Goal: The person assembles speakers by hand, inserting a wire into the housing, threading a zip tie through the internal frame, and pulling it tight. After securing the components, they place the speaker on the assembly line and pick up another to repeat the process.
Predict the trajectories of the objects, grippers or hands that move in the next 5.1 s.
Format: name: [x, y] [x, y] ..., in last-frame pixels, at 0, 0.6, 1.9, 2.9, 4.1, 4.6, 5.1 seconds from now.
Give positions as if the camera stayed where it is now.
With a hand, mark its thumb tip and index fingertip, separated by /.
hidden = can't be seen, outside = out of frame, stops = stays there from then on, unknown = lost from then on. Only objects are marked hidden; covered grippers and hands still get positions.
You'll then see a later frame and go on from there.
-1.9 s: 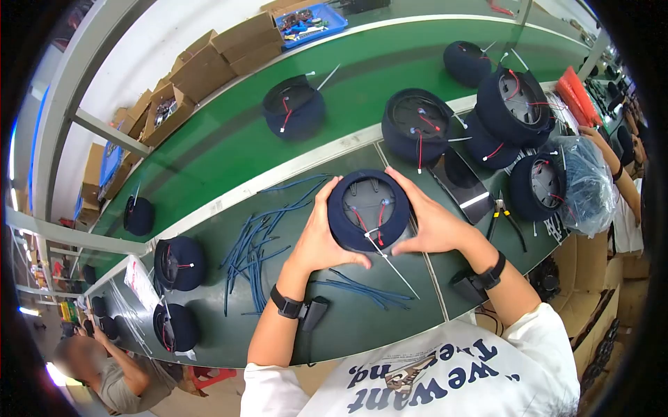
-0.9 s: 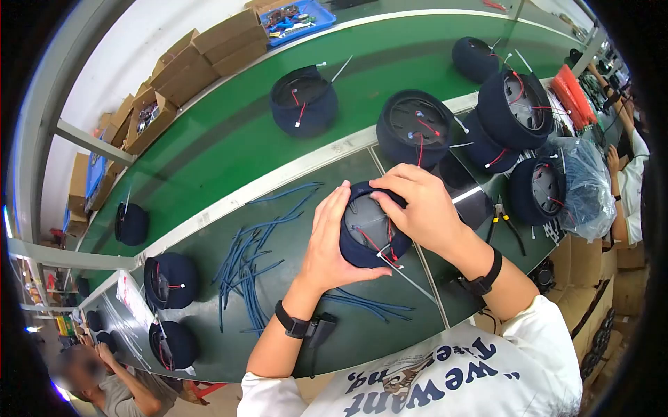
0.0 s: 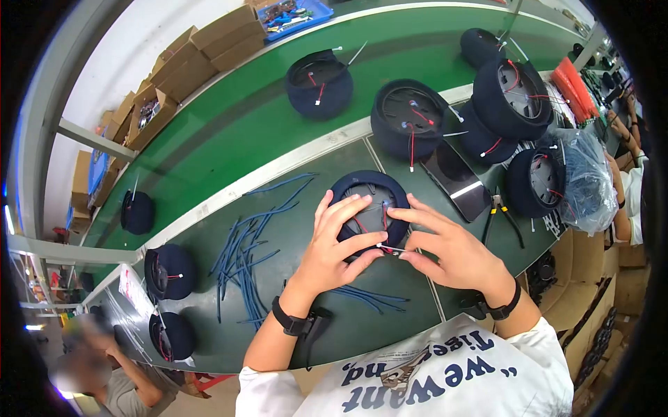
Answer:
navy fabric-covered speaker: [368, 212] [365, 210] [365, 210] [394, 235] [384, 224] [383, 222] [376, 216]
thin blue wire: hidden [276, 212] [389, 229] [436, 260] [428, 261] [428, 254] [410, 247]
left hand: [377, 256]/[383, 238] [272, 221]/[270, 214] [387, 239]/[375, 231] [387, 281]/[387, 207] [378, 258]/[392, 237] [377, 256]/[391, 238] [370, 249]/[388, 245]
right hand: [407, 259]/[412, 251] [423, 244]/[427, 226] [395, 234]/[392, 222] [415, 265]/[414, 253] [406, 270]/[402, 258] [402, 265]/[401, 255] [399, 259]/[401, 239]

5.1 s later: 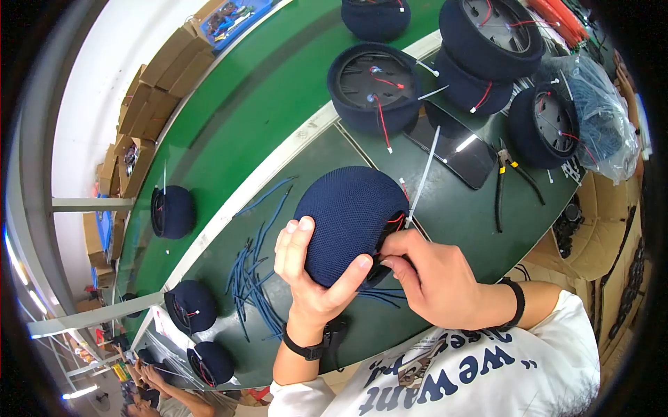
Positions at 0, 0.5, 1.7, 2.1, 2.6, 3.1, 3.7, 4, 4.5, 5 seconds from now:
navy fabric-covered speaker: [351, 226] [346, 228] [213, 130] stops
navy fabric-covered speaker: [376, 17] [376, 17] [341, 0] [265, 223] [319, 217] [305, 219] [297, 221] stops
thin blue wire: [391, 263] [403, 253] hidden hidden hidden [235, 72] stops
left hand: [361, 255]/[371, 257] [371, 259]/[346, 249] [290, 190]/[203, 144] [300, 246]/[225, 235] [263, 261]/[256, 220] [359, 256]/[361, 243] [362, 251]/[358, 251] [361, 251]/[358, 249] [363, 251]/[364, 245] [348, 293]/[315, 295]
right hand: [392, 263]/[387, 244] [396, 278]/[382, 258] [326, 44]/[324, 36] [308, 297]/[280, 293] [413, 208]/[403, 198] [385, 210]/[377, 205] [382, 233]/[375, 225] [382, 233]/[374, 224] [375, 245]/[377, 242] [403, 180]/[380, 196]

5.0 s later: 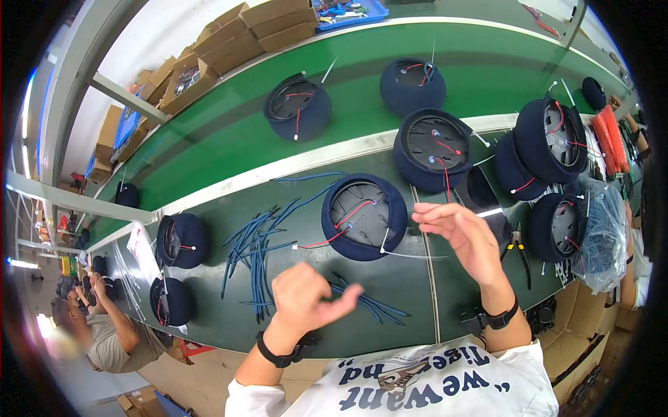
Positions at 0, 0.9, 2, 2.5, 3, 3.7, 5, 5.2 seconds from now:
navy fabric-covered speaker: [363, 216] [378, 221] [368, 224] [376, 226] stops
thin blue wire: hidden hidden hidden hidden hidden hidden [362, 302] [388, 316]
left hand: [353, 290]/[330, 279] [373, 266]/[350, 187] [354, 262]/[330, 200] [373, 276]/[355, 185] [373, 274]/[357, 184] [359, 279]/[350, 267] [336, 289]/[339, 281] [365, 341]/[371, 336]
right hand: [450, 217]/[425, 221] [391, 268]/[405, 176] [403, 218]/[400, 196] [396, 265]/[402, 185] [388, 282]/[411, 187] [400, 291]/[415, 272] [388, 340]/[398, 333] [400, 325]/[375, 307]

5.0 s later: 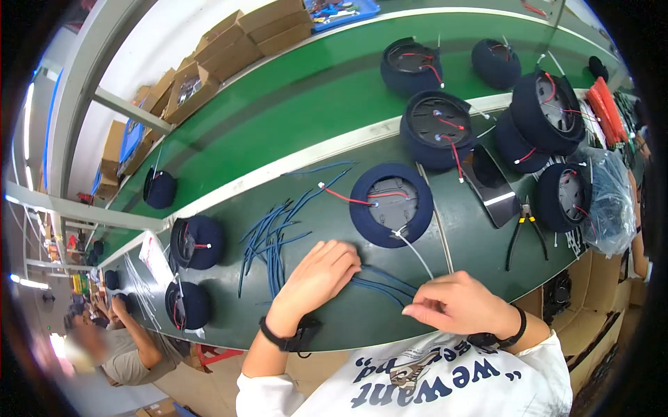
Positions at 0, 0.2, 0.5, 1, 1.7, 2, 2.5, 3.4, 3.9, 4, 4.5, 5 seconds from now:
navy fabric-covered speaker: [390, 205] [390, 205] [390, 205] [390, 205] [390, 205] [390, 205] [390, 205] [422, 212] [411, 207] [410, 205] [411, 202] [327, 138]
thin blue wire: [382, 284] [413, 291] [435, 296] [506, 219] [429, 211] [427, 217] [416, 220] [445, 236] [460, 244] [456, 240] [453, 232] hidden
left hand: [356, 274]/[358, 265] [390, 319]/[396, 312] [421, 300]/[423, 290] [440, 279]/[454, 267] [410, 217]/[414, 194] [415, 219]/[422, 208] [414, 229]/[409, 222] [421, 250]/[422, 197] [407, 237]/[411, 222] [406, 234]/[409, 220] [411, 228]/[415, 214] [353, 170]/[284, 117]
right hand: [412, 319]/[421, 312] [425, 296]/[397, 283] [522, 263]/[502, 274] [520, 213]/[504, 184] [442, 217]/[440, 204] [434, 223]/[434, 211] [424, 234]/[417, 220] [442, 252]/[443, 236] [435, 244]/[437, 235] [431, 242]/[434, 235] [436, 238]/[438, 224] [492, 127]/[500, 115]

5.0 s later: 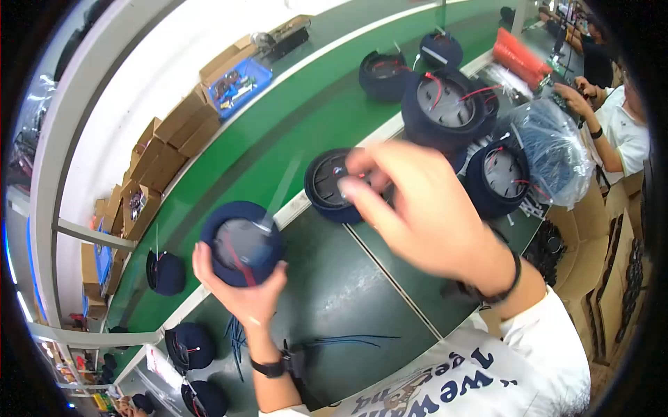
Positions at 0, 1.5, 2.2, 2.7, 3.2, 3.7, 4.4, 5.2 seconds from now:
navy fabric-covered speaker: [242, 244] [306, 135] stops
navy fabric-covered speaker: [384, 76] [318, 301] [266, 285] [298, 277] [298, 277] [298, 277] [303, 279] [310, 281]
left hand: [276, 259]/[201, 243] [296, 291]/[289, 288] [282, 342]/[287, 330] [317, 307]/[317, 300] [329, 309]/[323, 307] [331, 311]/[327, 307] [320, 304]/[320, 296] [333, 309]/[288, 257]
right hand: [353, 193]/[362, 172] [350, 321]/[354, 316] [299, 305]/[286, 297] [337, 290]/[330, 282] [342, 293]/[337, 287] [341, 293]/[336, 288] [366, 287]/[368, 280] [312, 257]/[313, 246]

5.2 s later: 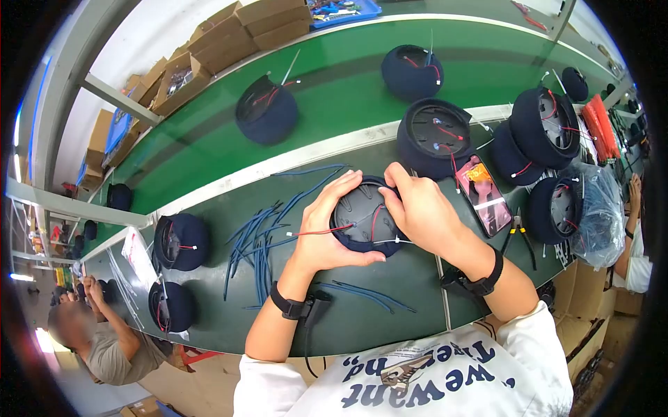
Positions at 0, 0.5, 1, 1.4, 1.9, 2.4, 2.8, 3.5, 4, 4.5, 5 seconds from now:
navy fabric-covered speaker: [368, 217] [369, 225] [369, 222] [369, 220] [374, 224] [369, 218] [365, 219] [371, 219] [375, 221] [386, 218] [381, 195]
left hand: [380, 256]/[363, 179] [354, 226]/[334, 166] [361, 188]/[347, 185] [356, 180]/[345, 179] [314, 201]/[294, 193] [382, 254]/[380, 243] [358, 270]/[332, 184] [370, 270]/[358, 190] [378, 272]/[355, 179] [383, 271]/[371, 193] [340, 289]/[342, 281]
right hand: [385, 192]/[392, 181] [381, 195]/[399, 184] [379, 195]/[393, 195] [383, 196]/[390, 194] [410, 240]/[437, 229] [417, 276]/[425, 269] [396, 269]/[398, 186] [384, 265]/[381, 193] [385, 269]/[392, 179] [400, 267]/[397, 184] [404, 313]/[412, 303]

